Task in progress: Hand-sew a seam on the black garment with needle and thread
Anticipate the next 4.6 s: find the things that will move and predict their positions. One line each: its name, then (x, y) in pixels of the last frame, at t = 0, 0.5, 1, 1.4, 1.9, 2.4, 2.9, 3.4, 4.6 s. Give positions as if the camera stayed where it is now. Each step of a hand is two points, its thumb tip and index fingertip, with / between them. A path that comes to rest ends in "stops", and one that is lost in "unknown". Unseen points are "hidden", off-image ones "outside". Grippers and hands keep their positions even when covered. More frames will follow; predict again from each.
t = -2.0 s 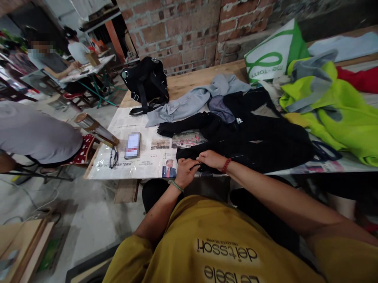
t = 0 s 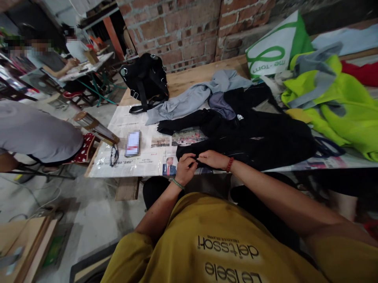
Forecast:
sewing needle with thread: (197, 159) (199, 164) (201, 170) (201, 169) (201, 169) (201, 171) (201, 171) (200, 172) (201, 167)
left hand: (196, 162)/(197, 164) (197, 164)/(198, 165) (200, 167)/(199, 168) (201, 170)/(200, 170) (198, 166)/(199, 162) (195, 162)/(196, 161) (201, 167)/(200, 166) (199, 164)/(200, 164) (202, 173)/(200, 168)
right hand: (197, 159)/(205, 163) (210, 144)/(206, 142) (201, 173)/(200, 174) (201, 168)/(204, 175) (202, 170)/(204, 175) (202, 170)/(203, 175) (202, 170)/(204, 175) (201, 171)/(204, 175) (202, 168)/(204, 173)

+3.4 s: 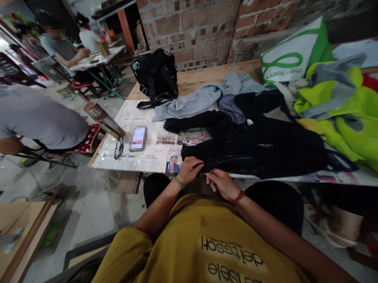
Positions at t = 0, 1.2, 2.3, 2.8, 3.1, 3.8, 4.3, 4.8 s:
black garment: (262, 145) (261, 147) (262, 149) (264, 151) (265, 151) (274, 149) (263, 145) (267, 144)
sewing needle with thread: (204, 173) (206, 168) (213, 157) (205, 132) (216, 123) (233, 131) (245, 147) (252, 145)
left hand: (204, 165)/(205, 165) (207, 175)/(205, 169) (197, 168)/(200, 153) (200, 167)/(201, 155) (198, 168)/(202, 155) (193, 169)/(198, 153) (191, 164)/(195, 156) (195, 160)/(196, 150)
right hand: (206, 173)/(208, 177) (207, 170)/(208, 174) (216, 158)/(213, 160) (209, 130)/(211, 132) (223, 120)/(226, 124) (236, 131)/(234, 133) (246, 153)/(241, 148) (254, 148)/(249, 145)

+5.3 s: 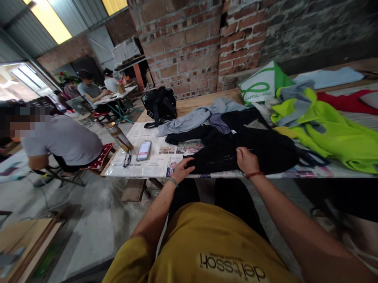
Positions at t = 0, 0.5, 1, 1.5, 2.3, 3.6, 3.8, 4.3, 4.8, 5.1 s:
black garment: (245, 146) (244, 147) (246, 146) (246, 146) (239, 149) (239, 149) (239, 148) (238, 147) (239, 152) (239, 152)
sewing needle with thread: (237, 149) (237, 149) (239, 149) (239, 149) (246, 144) (247, 145) (247, 144) (250, 146) (212, 183) (206, 173)
left hand: (193, 168)/(193, 158) (194, 167)/(197, 160) (199, 164)/(202, 165) (193, 155)/(196, 156) (195, 165)/(197, 159) (203, 164)/(203, 158) (204, 169)/(204, 162) (201, 168)/(201, 162) (200, 169)/(200, 162) (200, 168)/(200, 167)
right hand: (237, 151)/(235, 150) (238, 151)/(235, 150) (239, 150)/(236, 150) (239, 150)/(236, 150) (244, 149)/(241, 149) (245, 149)/(242, 150) (245, 149)/(242, 149) (243, 152)/(240, 151) (214, 182)/(213, 184) (206, 175)/(203, 177)

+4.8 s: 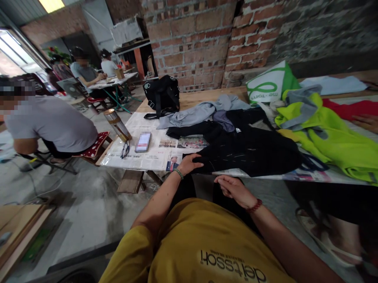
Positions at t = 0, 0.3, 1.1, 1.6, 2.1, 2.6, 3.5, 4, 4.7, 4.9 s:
sewing needle with thread: (215, 181) (209, 170) (207, 166) stops
left hand: (203, 165)/(202, 158) (204, 165)/(203, 163) (204, 167)/(204, 161) (202, 163)/(202, 163) (202, 162)/(202, 163) (205, 166)/(205, 168) (202, 164)/(202, 162) (202, 165)/(204, 165) (202, 165)/(205, 162) (203, 164)/(205, 162)
right hand: (218, 180)/(215, 182) (210, 172)/(206, 174) (209, 168)/(205, 170) (209, 170)/(204, 171) (209, 170)/(205, 172) (206, 167)/(203, 170) (206, 168)/(206, 174) (206, 166)/(204, 171) (205, 169)/(204, 174) (205, 168)/(205, 175)

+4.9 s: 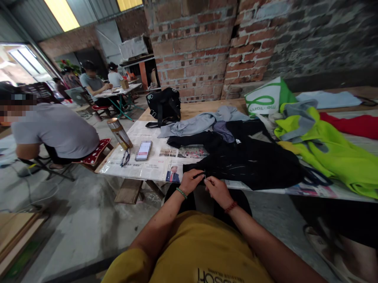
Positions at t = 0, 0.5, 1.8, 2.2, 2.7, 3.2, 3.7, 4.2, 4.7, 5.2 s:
left hand: (203, 175)/(205, 173) (202, 176)/(206, 174) (205, 176)/(207, 175) (204, 175)/(205, 175) (204, 177)/(203, 169) (203, 179)/(206, 175) (207, 181)/(206, 177) (207, 178)/(207, 178) (210, 187)/(210, 186) (209, 178)/(208, 179)
right hand: (205, 179)/(205, 186) (211, 174)/(210, 180) (207, 166)/(207, 169) (206, 173)/(205, 173) (208, 169)/(208, 170) (209, 170)/(210, 169) (209, 170)/(209, 169) (207, 172)/(207, 173) stops

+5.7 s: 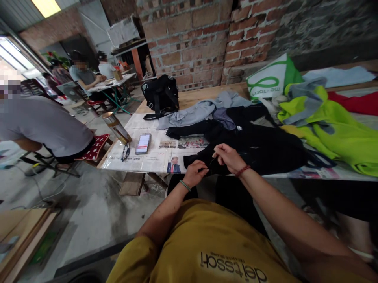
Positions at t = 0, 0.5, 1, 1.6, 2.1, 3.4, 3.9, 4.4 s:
black garment: (248, 148) (257, 146) (249, 148) (248, 149) (246, 150) (250, 149) stops
sewing needle with thread: (214, 151) (221, 137) (209, 152) (204, 162) stops
left hand: (210, 170)/(209, 170) (207, 167)/(206, 167) (201, 171)/(203, 171) (199, 169)/(199, 169) (201, 166)/(201, 166) (205, 167)/(206, 168) stops
right hand: (214, 148)/(215, 151) (221, 139)/(219, 138) (212, 152)/(208, 152) (209, 162)/(202, 165) (211, 163)/(202, 166) (202, 160)/(209, 164) stops

